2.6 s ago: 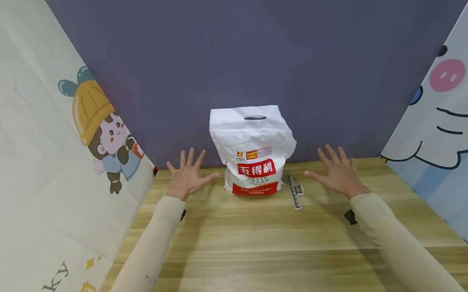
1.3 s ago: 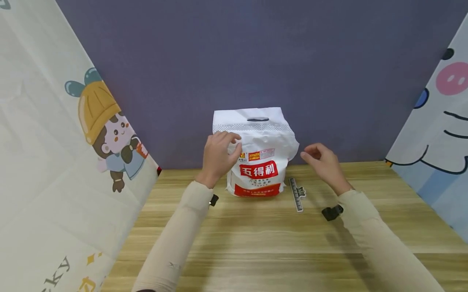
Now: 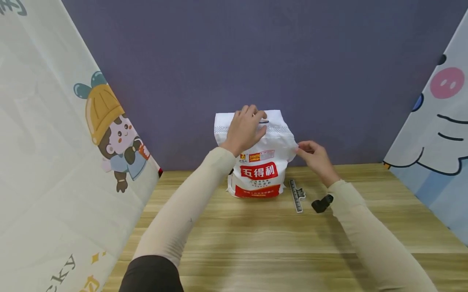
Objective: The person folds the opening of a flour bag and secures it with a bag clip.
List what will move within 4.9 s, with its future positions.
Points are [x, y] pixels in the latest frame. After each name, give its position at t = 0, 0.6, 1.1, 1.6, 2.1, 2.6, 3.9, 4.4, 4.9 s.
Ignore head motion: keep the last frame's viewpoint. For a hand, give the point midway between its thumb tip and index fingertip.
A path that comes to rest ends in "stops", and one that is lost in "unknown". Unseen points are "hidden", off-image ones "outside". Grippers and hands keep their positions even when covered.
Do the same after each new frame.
left hand: [268, 121] [274, 113] [276, 115] [275, 114] [274, 113] [271, 113] stops

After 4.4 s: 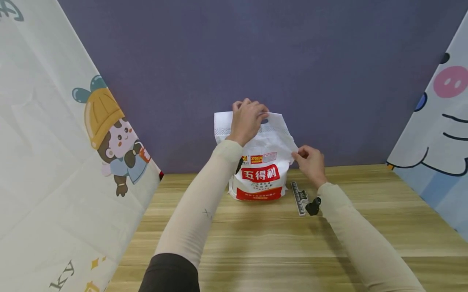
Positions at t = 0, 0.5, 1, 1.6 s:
right hand: [298, 156] [296, 155] [295, 153] [294, 143]

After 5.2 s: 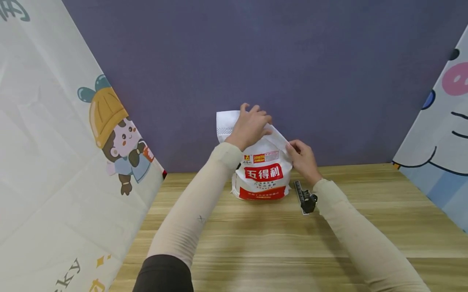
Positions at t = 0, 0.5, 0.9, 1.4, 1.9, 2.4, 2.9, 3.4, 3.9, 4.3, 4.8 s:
right hand: [289, 145] [294, 149] [295, 150] [298, 153] [300, 154] [300, 154] [301, 155] [302, 157] [307, 165] [312, 181] [314, 196]

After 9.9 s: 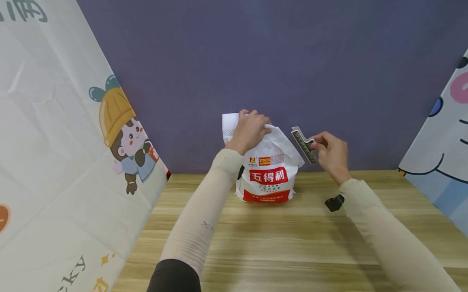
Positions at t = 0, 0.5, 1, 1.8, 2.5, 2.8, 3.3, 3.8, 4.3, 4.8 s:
metal bag clip: [304, 145] [301, 143] [296, 141] [290, 143] stops
right hand: [316, 140] [313, 138] [307, 135] [300, 137] [299, 139] stops

